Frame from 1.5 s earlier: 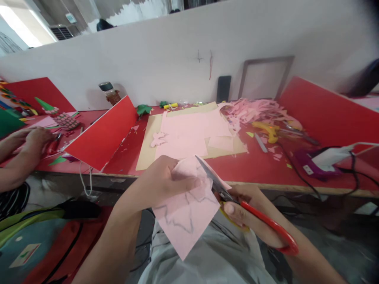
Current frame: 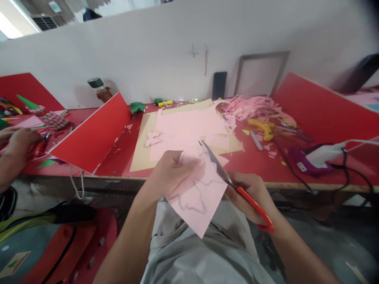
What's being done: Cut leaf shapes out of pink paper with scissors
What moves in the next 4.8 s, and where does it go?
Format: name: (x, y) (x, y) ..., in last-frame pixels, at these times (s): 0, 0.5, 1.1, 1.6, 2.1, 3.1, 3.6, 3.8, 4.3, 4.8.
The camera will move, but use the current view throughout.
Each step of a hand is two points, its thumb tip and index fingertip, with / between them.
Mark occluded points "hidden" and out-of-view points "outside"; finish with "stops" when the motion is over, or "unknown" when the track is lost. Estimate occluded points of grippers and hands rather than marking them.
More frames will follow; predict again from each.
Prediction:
red and yellow handled scissors: (233, 185) (236, 157) (213, 125) (209, 149) (213, 168) (218, 175) (223, 179) (225, 181) (227, 185) (228, 184)
pink paper piece with leaf outline: (198, 191) (190, 156) (189, 107) (179, 134) (179, 148) (182, 160) (180, 159) (179, 159) stops
left hand: (203, 161)/(187, 174) (197, 146)/(189, 146) (186, 110)/(184, 117) (191, 134)/(192, 144) (194, 147)/(193, 152) (201, 160)/(196, 155) (198, 168)/(197, 164) (196, 171)/(197, 170) (198, 169)/(195, 169) (197, 168)/(194, 166)
right hand: (216, 187)/(217, 191) (225, 157)/(229, 167) (205, 121)/(205, 129) (198, 147)/(198, 151) (206, 171)/(198, 163) (210, 173)/(204, 179) (216, 181)/(205, 176) (218, 186)/(207, 181) (217, 191)/(214, 191) (218, 194)/(215, 193)

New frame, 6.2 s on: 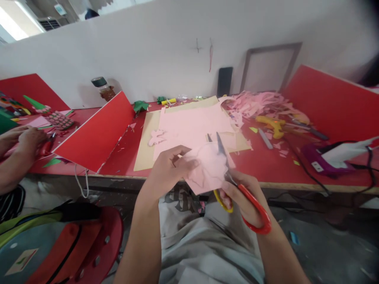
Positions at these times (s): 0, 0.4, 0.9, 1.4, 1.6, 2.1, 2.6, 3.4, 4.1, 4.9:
red and yellow handled scissors: (234, 183) (235, 190) (247, 211) (244, 207) (243, 208) (242, 211) (236, 200) (276, 134) (295, 152) hidden
pink paper piece with leaf outline: (206, 167) (212, 175) (220, 193) (216, 192) (217, 192) (218, 191) (217, 186) (236, 145) (250, 160) (220, 155)
left hand: (198, 162)/(197, 155) (216, 155)/(202, 168) (213, 158)/(203, 175) (211, 161)/(203, 177) (209, 159)/(200, 177) (210, 156)/(203, 172) (209, 151)/(203, 165) (210, 156)/(207, 148) (212, 128)/(216, 122) (227, 179)/(224, 165)
right hand: (220, 185)/(222, 191) (218, 192)/(222, 198) (220, 204)/(223, 202) (215, 207)/(229, 212) (212, 203)/(228, 212) (213, 201)/(226, 208) (210, 185)/(218, 191) (252, 138)/(261, 129) (272, 156)/(281, 152) unknown

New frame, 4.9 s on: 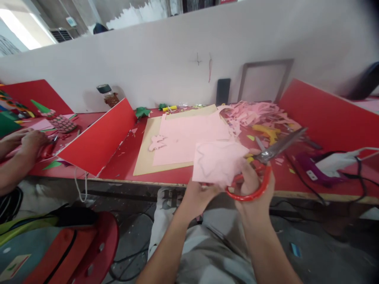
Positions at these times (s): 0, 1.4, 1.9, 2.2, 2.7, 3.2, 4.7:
pink paper piece with leaf outline: (218, 163) (190, 163) (180, 161) (181, 161) (182, 162) (181, 162) (184, 164)
left hand: (225, 186)/(222, 173) (205, 170)/(201, 173) (199, 169)/(197, 169) (201, 169)/(202, 178) (199, 168)/(202, 177) (203, 170)/(200, 175) (205, 171)/(203, 178)

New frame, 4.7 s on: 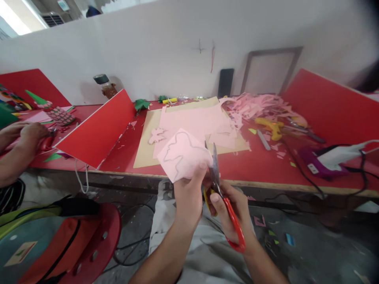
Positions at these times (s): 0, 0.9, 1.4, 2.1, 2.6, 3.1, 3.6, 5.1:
red and yellow handled scissors: (220, 192) (221, 194) (223, 196) (223, 198) (224, 200) (226, 198) (226, 192) (231, 197)
pink paper piece with leaf outline: (184, 155) (183, 156) (182, 156) (181, 153) (180, 151) (185, 155) (191, 158) (193, 162)
left hand: (205, 162)/(203, 169) (205, 165)/(199, 164) (205, 164)/(200, 161) (200, 162)/(195, 162) (197, 162)/(192, 164) (201, 167)/(195, 166) (213, 175)/(211, 182) (209, 178)/(205, 175)
right hand: (210, 193)/(202, 187) (211, 198)/(203, 189) (211, 202)/(207, 193) (213, 201)/(210, 198) (212, 214)/(210, 199) (229, 218)/(206, 190) (223, 198)/(207, 180) (221, 209)/(212, 197)

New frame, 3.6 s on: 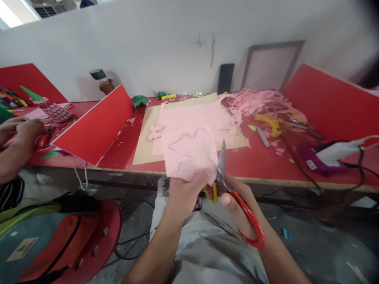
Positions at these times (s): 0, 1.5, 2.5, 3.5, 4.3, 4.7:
red and yellow handled scissors: (225, 188) (230, 192) (230, 192) (233, 189) stops
pink paper piece with leaf outline: (190, 155) (192, 158) (196, 159) (202, 164) stops
left hand: (212, 172)/(209, 178) (208, 174)/(204, 171) (201, 165)/(195, 161) (208, 171)/(207, 168) (208, 170)/(208, 164) (207, 171)/(208, 170)
right hand: (222, 194)/(205, 177) (220, 204)/(211, 193) (224, 198)/(206, 180) (213, 192)/(216, 197) (212, 194)/(221, 199) (215, 194)/(222, 200)

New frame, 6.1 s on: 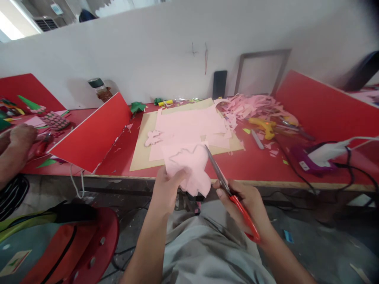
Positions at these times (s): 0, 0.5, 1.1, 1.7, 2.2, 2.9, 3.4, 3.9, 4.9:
red and yellow handled scissors: (228, 191) (221, 177) (221, 169) (221, 158) (224, 155) (213, 131) (208, 111) (205, 123) (203, 120)
pink paper piece with leaf outline: (188, 167) (191, 165) (189, 161) (192, 160) (192, 154) (187, 125) (186, 94) (178, 108) (174, 104)
left hand: (190, 167)/(187, 167) (192, 159)/(190, 160) (189, 156)/(188, 157) (192, 154)/(191, 154) (191, 149)/(189, 154) (182, 120)/(185, 127) (182, 101)/(179, 106) (190, 108)/(189, 123) (185, 108)/(186, 118)
right hand: (216, 191)/(213, 189) (218, 182)/(208, 180) (214, 171)/(207, 167) (210, 159)/(214, 168) (212, 156)/(210, 161) (203, 131)/(204, 137) (200, 108)/(201, 118) (197, 124)/(197, 124) (197, 124)/(197, 127)

